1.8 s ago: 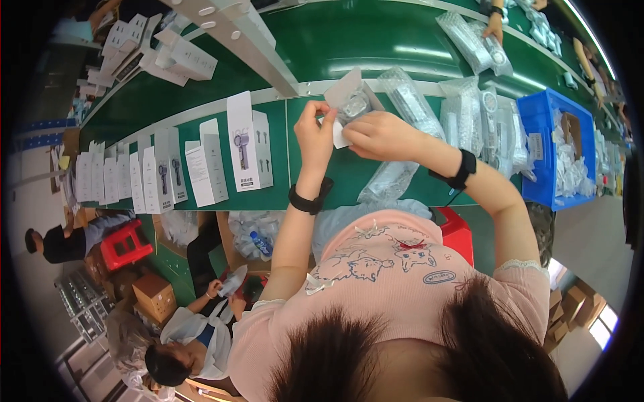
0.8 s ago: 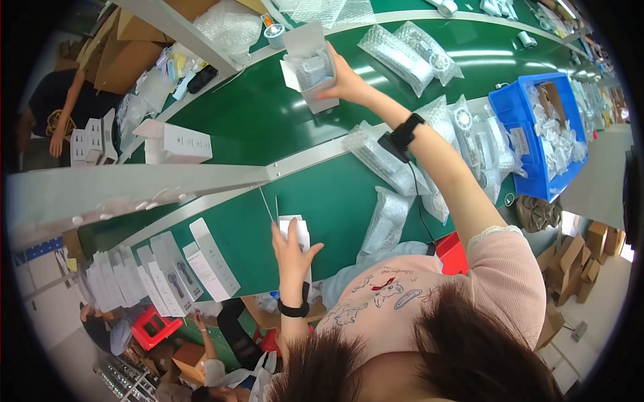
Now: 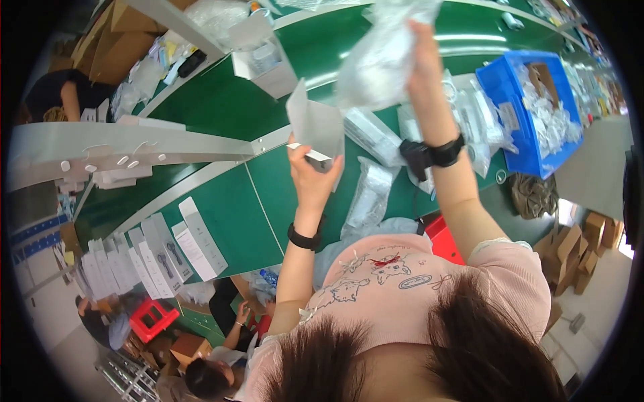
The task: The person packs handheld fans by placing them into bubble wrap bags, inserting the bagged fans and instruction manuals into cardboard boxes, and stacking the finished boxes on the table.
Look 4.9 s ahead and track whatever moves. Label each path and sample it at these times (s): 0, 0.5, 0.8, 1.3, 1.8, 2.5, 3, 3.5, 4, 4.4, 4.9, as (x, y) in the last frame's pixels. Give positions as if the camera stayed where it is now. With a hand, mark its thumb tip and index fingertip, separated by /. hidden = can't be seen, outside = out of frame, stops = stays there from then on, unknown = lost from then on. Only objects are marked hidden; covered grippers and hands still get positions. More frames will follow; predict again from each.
white fan box: (317, 133) (318, 157) (325, 164) (334, 163) (338, 166) (333, 167) (356, 13) (350, 20) stops
white fan box: (199, 241) (199, 241) (199, 241) (199, 241) (199, 241) (198, 243) (284, 236) (272, 168) (290, 134) (301, 151) (298, 160)
bubble-wrapped handheld fan: (382, 57) (351, 155) (338, 168) (349, 172) (346, 169) (332, 167) hidden hidden hidden hidden hidden
bubble-wrapped handheld fan: (412, 33) (412, 33) (412, 33) (412, 33) (412, 33) (412, 33) (412, 33) (412, 33) (294, 54) (307, 98) (302, 160)
small plastic accessory bag: hidden hidden hidden (501, 145) (364, 173) (348, 173) hidden hidden hidden hidden hidden
left hand: (342, 160)/(309, 146) (337, 177)/(305, 173) (339, 186)/(306, 182) (337, 182)/(321, 171) (327, 169)/(318, 168) (211, 244)/(180, 244) (280, 229)/(254, 212) (286, 188)/(254, 163) (313, 152)/(272, 145) (323, 149)/(284, 148) (315, 174)/(278, 173)
right hand: (395, 23)/(398, 13) (342, 157)/(341, 133) (497, 146)/(509, 142) (505, 147)/(509, 152) (389, 166)/(382, 163) (357, 188)/(340, 130) (367, 27)/(372, 5) (360, 19)/outside (296, 48)/(304, 7) (297, 120)/(316, 81) (493, 146)/(496, 141)

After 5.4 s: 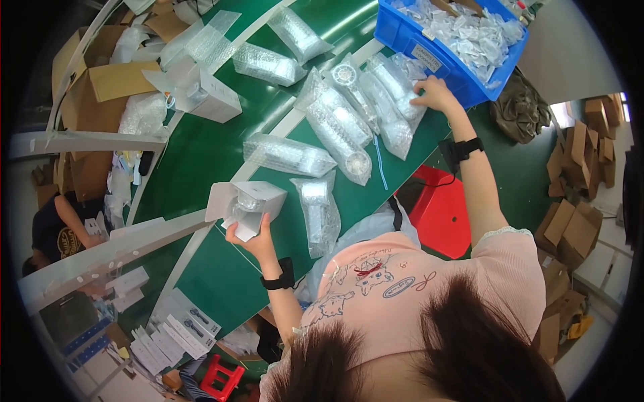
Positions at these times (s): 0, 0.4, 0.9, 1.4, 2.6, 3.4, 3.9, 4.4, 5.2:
white fan box: (247, 206) (249, 204) (247, 203) (241, 207) outside (290, 3) stops
small plastic accessory bag: (413, 70) (411, 66) (294, 138) (250, 219) hidden hidden hidden hidden hidden
small stack of white boxes: (186, 325) (186, 325) (186, 325) (186, 325) (186, 325) (186, 325) (186, 325) (190, 318) (208, 271)
left hand: (268, 213)/(234, 221) (266, 213)/(233, 218) (241, 209)/(235, 213) (237, 206)/(234, 209) (349, 240)/(332, 227) (309, 310)/(297, 310) (205, 361)/(207, 356) (183, 326)/(185, 317) (209, 352)/(209, 355)
right hand: (415, 94)/(416, 76) (418, 71)/(418, 70) (297, 125)/(294, 121) (269, 220)/(256, 216) (289, 7)/outside (312, 13)/outside (248, 235)/(236, 236) (234, 266)/(223, 272) (207, 346)/(191, 338)

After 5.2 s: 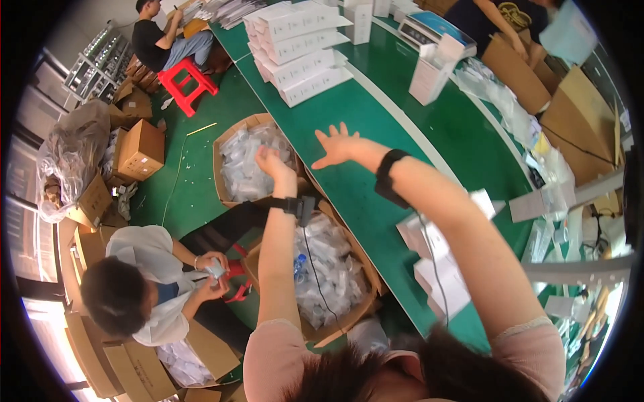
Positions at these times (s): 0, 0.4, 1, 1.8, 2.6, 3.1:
large stack of white boxes: (297, 50) (297, 50) (297, 50) (297, 54) (298, 57) (373, 105)
left hand: (273, 146)/(265, 141) (237, 84)/(233, 86) (242, 54)/(239, 51) (249, 56)/(250, 52) (252, 59)/(255, 52) (294, 98)/(291, 85)
right hand: (316, 172)/(320, 134) (310, 182)/(302, 152) (311, 178)/(301, 155) (313, 179)/(299, 156) (274, 160)/(269, 150) (425, 216)/(420, 198)

